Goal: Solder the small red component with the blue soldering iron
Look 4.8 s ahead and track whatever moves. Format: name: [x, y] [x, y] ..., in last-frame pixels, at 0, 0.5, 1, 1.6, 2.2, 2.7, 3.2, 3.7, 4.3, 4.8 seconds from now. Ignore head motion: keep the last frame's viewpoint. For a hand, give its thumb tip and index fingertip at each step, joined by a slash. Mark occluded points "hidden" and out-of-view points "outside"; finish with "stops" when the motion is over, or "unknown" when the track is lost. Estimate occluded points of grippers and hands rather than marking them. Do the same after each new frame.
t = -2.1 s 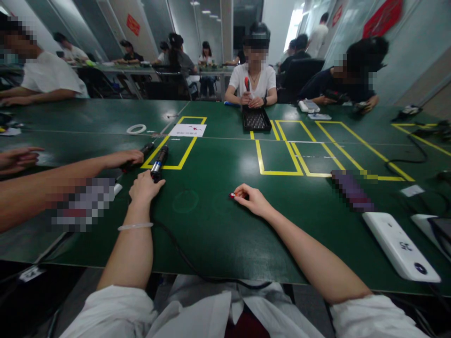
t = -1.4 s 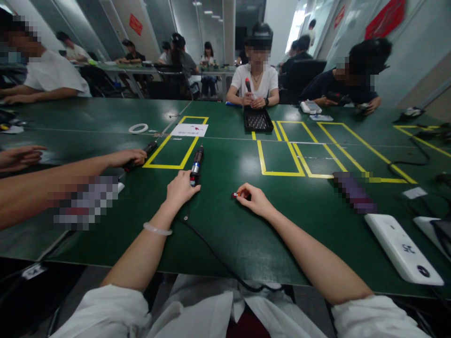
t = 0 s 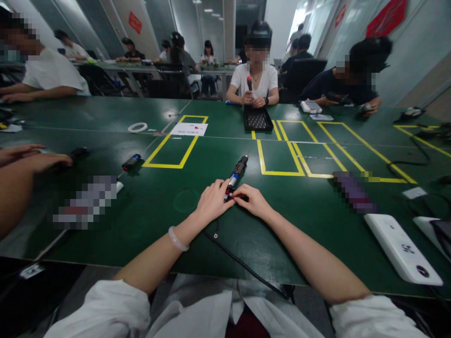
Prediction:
blue and black corded soldering iron: [235, 177] [236, 176] [236, 175] [205, 165] [164, 161] [164, 160] [162, 164] stops
left hand: [234, 199]/[231, 181] [233, 199]/[231, 181] [232, 197]/[232, 179] [200, 181]/[198, 167] [167, 176]/[157, 167] [166, 177]/[160, 176] [220, 188]/[222, 186] [234, 202]/[236, 182] [234, 201]/[234, 195] [234, 198]/[233, 197]

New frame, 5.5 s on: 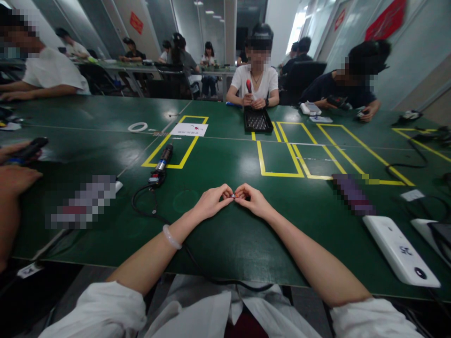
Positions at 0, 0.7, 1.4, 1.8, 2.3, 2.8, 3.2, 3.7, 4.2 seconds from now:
blue and black corded soldering iron: [162, 163] [163, 160] [176, 163] [216, 171] [234, 178] [235, 178] [236, 177] [218, 169] [172, 161]
left hand: [233, 199]/[233, 197] [175, 172]/[164, 162] [184, 181]/[174, 173] [217, 192]/[213, 177] [230, 202]/[231, 184] [232, 202]/[232, 184] [234, 198]/[231, 183] [217, 188]/[211, 174] [173, 178]/[164, 169]

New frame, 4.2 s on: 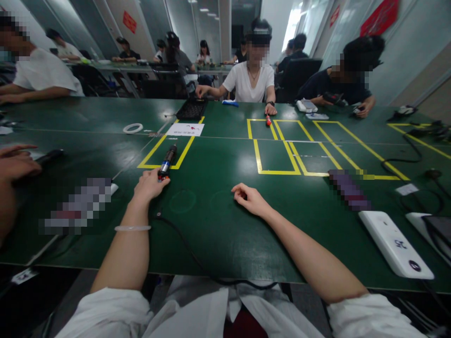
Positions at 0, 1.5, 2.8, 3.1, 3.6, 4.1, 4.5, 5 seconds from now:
left hand: [169, 179]/[160, 170] [208, 185]/[209, 183] [228, 199]/[231, 191] [228, 202]/[229, 195] [229, 200]/[231, 196] [230, 200]/[229, 198] [176, 168]/[172, 161] [169, 180]/[160, 170]
right hand: [236, 197]/[232, 194] [236, 198]/[232, 193] [231, 206]/[229, 201] [232, 202]/[230, 199] stops

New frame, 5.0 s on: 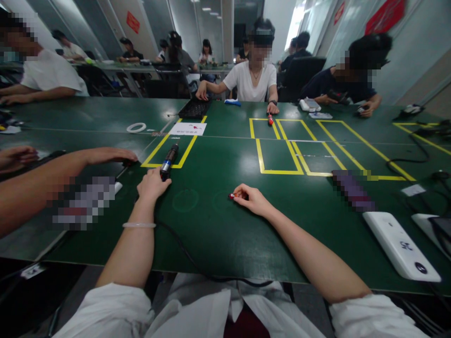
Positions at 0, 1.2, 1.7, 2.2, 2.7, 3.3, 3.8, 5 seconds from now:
blue and black corded soldering iron: [168, 162] [218, 173] [227, 176] [228, 177] [229, 178] [230, 176] [206, 163] [172, 158]
left hand: [172, 178]/[163, 169] [220, 195]/[216, 179] [229, 200]/[227, 182] [230, 201]/[228, 182] [232, 203]/[229, 183] [231, 198]/[228, 181] [208, 181]/[201, 168] [171, 168]/[169, 166]

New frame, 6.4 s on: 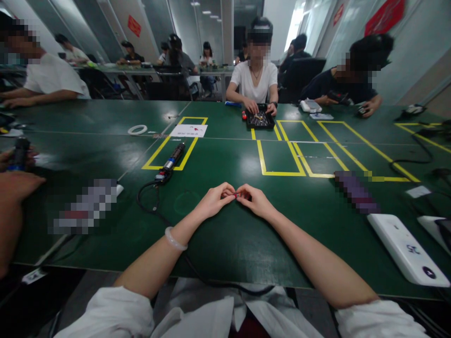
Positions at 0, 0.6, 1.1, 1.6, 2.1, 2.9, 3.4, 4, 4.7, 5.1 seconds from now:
blue and black corded soldering iron: [171, 162] [171, 162] [171, 162] [172, 160] [175, 162] [220, 171] [239, 181] [239, 180] [239, 176] [204, 165]
left hand: [236, 197]/[236, 194] [235, 197]/[236, 195] [205, 176]/[206, 171] [173, 178]/[164, 169] [179, 179]/[171, 170] [218, 193]/[216, 177] [233, 204]/[236, 185] [236, 203]/[236, 184] [233, 197]/[234, 180] [203, 181]/[198, 168]

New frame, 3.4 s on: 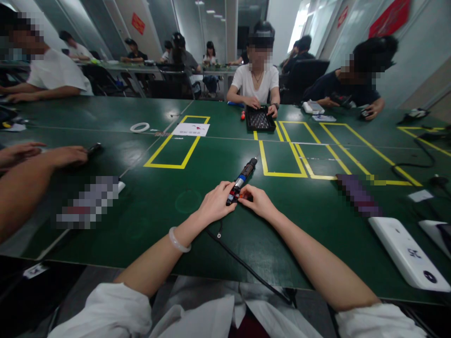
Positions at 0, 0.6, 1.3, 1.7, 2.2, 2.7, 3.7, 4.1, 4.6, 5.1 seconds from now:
blue and black corded soldering iron: [241, 180] [242, 180] [241, 175] [206, 164] [166, 160] stops
left hand: [234, 203]/[237, 184] [237, 203]/[238, 184] [235, 197]/[236, 179] [205, 180]/[200, 167] [168, 174]/[159, 166] [169, 175]/[163, 173] [236, 201]/[238, 194] stops

